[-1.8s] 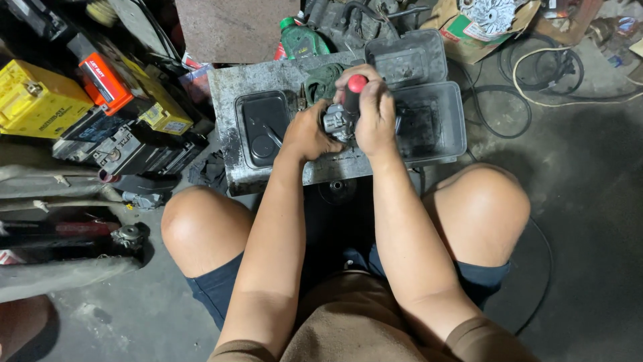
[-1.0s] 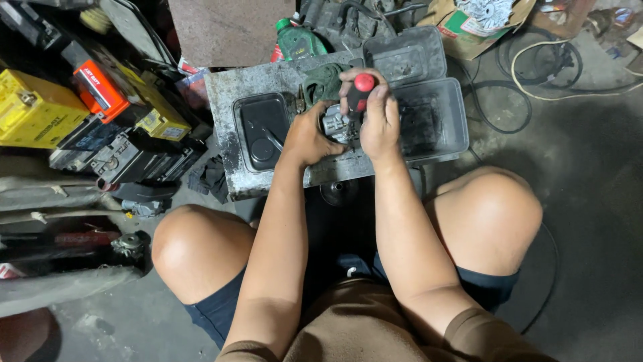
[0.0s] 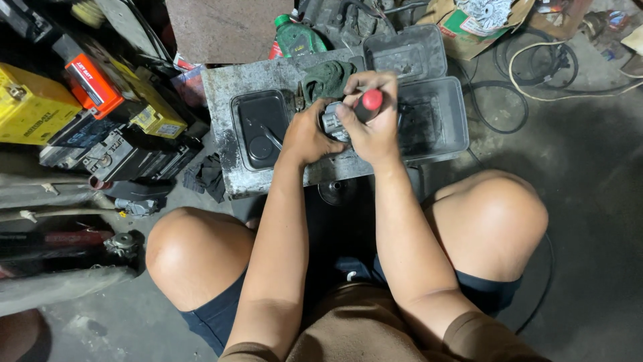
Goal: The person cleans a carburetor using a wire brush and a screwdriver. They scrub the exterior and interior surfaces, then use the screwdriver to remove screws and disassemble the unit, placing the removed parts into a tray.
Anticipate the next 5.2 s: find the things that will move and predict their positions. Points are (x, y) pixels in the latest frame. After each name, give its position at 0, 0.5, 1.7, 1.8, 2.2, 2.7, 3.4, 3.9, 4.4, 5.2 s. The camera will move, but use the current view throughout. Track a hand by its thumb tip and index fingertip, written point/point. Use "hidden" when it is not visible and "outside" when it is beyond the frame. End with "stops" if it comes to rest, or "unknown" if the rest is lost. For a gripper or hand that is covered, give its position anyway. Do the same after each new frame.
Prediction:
red and black screwdriver: (364, 111) (366, 100) (367, 102) (366, 102) (379, 93) (369, 99) (355, 113) (356, 110) (365, 107) (359, 113)
metal carburetor body: (339, 127) (339, 126) (341, 125) (341, 126) (342, 125) (324, 101) (303, 94) (298, 94) (299, 96) (303, 99)
silver carburetor float bowl cover: (334, 120) (335, 119) (337, 118) (337, 119) (339, 118) (316, 92) (294, 86) (289, 86) (290, 89) (294, 91)
left hand: (344, 148)/(336, 103) (345, 148)/(337, 104) (346, 148)/(336, 104) (346, 148)/(335, 104) (350, 146)/(336, 102) (341, 120)/(311, 77) (324, 110)/(286, 69) (319, 111)/(279, 70) (320, 113)/(281, 71) (323, 117)/(287, 76)
right hand: (340, 104)/(367, 91) (348, 100)/(376, 72) (349, 116)/(346, 95) (352, 116)/(346, 103) (359, 111)/(370, 104) (359, 130)/(365, 122) (366, 141)/(364, 128) (360, 137)/(361, 130) (363, 123)/(371, 120) (360, 133)/(367, 133)

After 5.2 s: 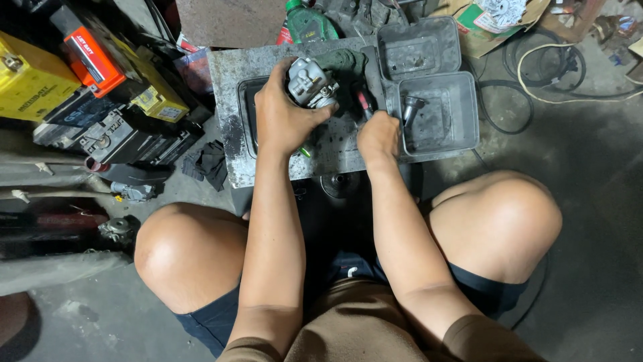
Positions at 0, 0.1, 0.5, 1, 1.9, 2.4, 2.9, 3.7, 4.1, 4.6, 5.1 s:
red and black screwdriver: (367, 107) (366, 106) (366, 105) (359, 101) (325, 116) (345, 97) (412, 78) (411, 99) (393, 99) (381, 100) (381, 101)
metal carburetor body: (313, 87) (314, 87) (317, 89) (309, 91) (295, 88) (301, 91) (344, 113) (360, 132) (359, 137) stops
silver carburetor float bowl cover: (305, 78) (306, 79) (309, 80) (302, 83) (287, 79) (294, 82) (340, 106) (357, 125) (356, 131) stops
left hand: (333, 107)/(299, 63) (333, 108)/(300, 63) (336, 109)/(301, 64) (328, 112)/(292, 64) (316, 107)/(277, 60) (316, 113)/(287, 65) (346, 139)/(336, 85) (362, 156)/(355, 107) (361, 160)/(354, 117) stops
right hand: (366, 127)/(373, 127) (366, 128)/(371, 128) (365, 126)/(370, 126) (363, 123)/(363, 109) (333, 129)/(335, 121) (337, 112)/(339, 107) (390, 67)/(389, 90) (392, 85)/(391, 109) (370, 88)/(373, 109) (359, 91)/(359, 114) (357, 93)/(359, 116)

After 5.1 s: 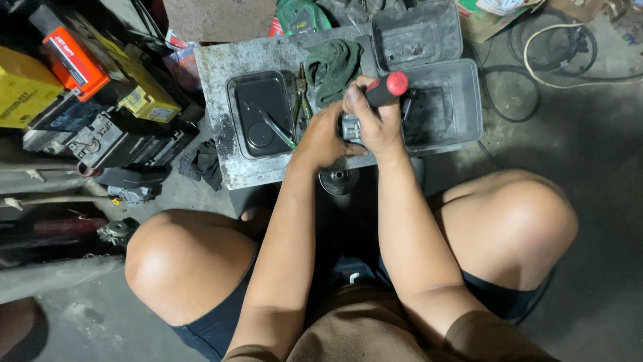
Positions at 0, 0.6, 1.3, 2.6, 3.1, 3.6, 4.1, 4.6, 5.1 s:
red and black screwdriver: (377, 95) (379, 96) (350, 90) (354, 96) (357, 97) (363, 93) (356, 93) stops
left hand: (361, 156)/(351, 109) (362, 158)/(351, 109) (365, 155)/(349, 108) (366, 156)/(349, 103) (369, 137)/(353, 104) (368, 132)/(350, 104) stops
right hand: (352, 86)/(354, 111) (356, 86)/(356, 110) (330, 95)/(333, 94) (368, 87)/(364, 71) (401, 72)/(352, 83) (406, 86)/(374, 55) (382, 83)/(362, 69) (393, 83)/(357, 56) (364, 92)/(364, 74)

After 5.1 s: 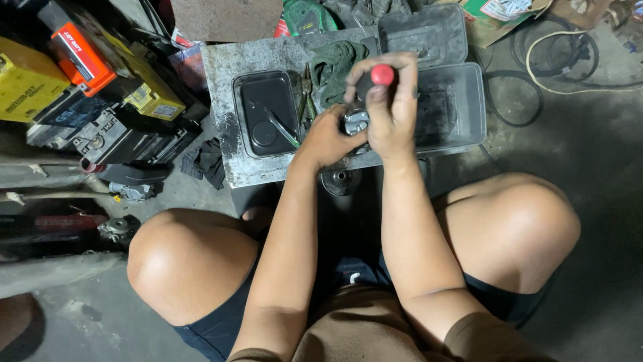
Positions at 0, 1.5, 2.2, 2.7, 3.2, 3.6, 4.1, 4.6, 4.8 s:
red and black screwdriver: (369, 92) (369, 90) (363, 94) (365, 92) (361, 89) (378, 89) (398, 104) (390, 117) (393, 122)
left hand: (370, 132)/(353, 107) (368, 133)/(357, 107) (370, 132)/(359, 106) (369, 132)/(356, 105) (367, 132)/(356, 107) (373, 134)/(356, 111) (377, 131)/(376, 102) stops
right hand: (376, 88)/(375, 72) (386, 87)/(372, 69) (376, 94)/(369, 71) (398, 82)/(356, 62) (338, 98)/(344, 86) (357, 100)/(357, 87) (378, 124)/(377, 112) (372, 136)/(371, 121) (371, 142)/(371, 121)

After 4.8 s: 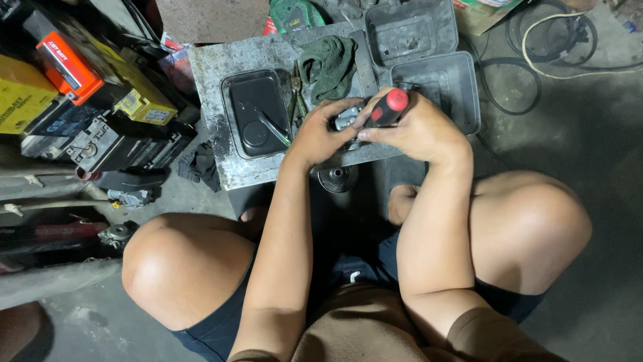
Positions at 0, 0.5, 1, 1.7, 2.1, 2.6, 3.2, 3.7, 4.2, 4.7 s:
red and black screwdriver: (381, 117) (394, 102) (386, 102) (389, 90) (380, 89) (374, 83) (372, 82) (374, 80) (367, 82) (386, 70)
silver carburetor float bowl cover: (347, 119) (350, 119) (350, 117) (338, 103) (331, 94) (332, 88) (328, 86) (327, 83) (324, 85) (341, 90)
left hand: (364, 128)/(364, 98) (360, 142)/(358, 98) (362, 141)/(359, 98) (352, 120)/(337, 82) (351, 111)/(326, 74) (354, 110)/(322, 67) (354, 109)/(321, 66) (344, 102)/(319, 63) (343, 103)/(319, 63) (347, 110)/(329, 60)
right hand: (360, 138)/(358, 117) (380, 120)/(377, 115) (374, 112)/(376, 116) (375, 108)/(380, 110) (370, 106)/(371, 107) (357, 96)/(359, 101) (349, 97)/(359, 90) (353, 91)/(354, 84) (349, 88)/(361, 89) (370, 76)/(367, 71)

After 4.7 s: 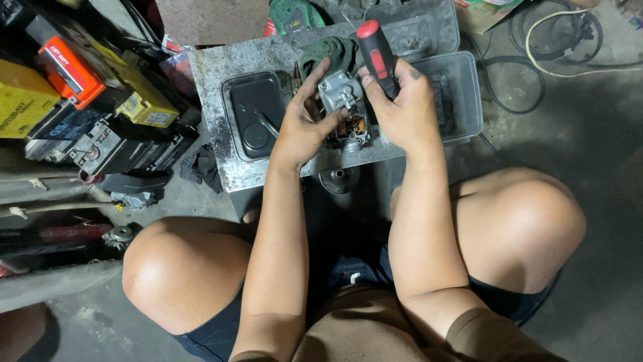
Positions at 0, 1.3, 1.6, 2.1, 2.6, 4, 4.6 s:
red and black screwdriver: (385, 72) (386, 82) (376, 83) (389, 72) (373, 79) (364, 84) (392, 66)
silver carburetor float bowl cover: (340, 93) (311, 79) (312, 81) (317, 82) (283, 79) (256, 100) (251, 101)
left hand: (347, 113)/(327, 62) (326, 91)/(295, 53) (330, 93)/(297, 56) (332, 91)/(306, 60) (287, 77)/(269, 60) (266, 111)/(241, 86) (354, 139)/(335, 88)
right hand: (368, 78)/(366, 73) (378, 87)/(390, 75) (369, 87)/(376, 74) (373, 74)/(379, 80) (357, 83)/(368, 82) (348, 90)/(361, 88) (363, 62)/(378, 79)

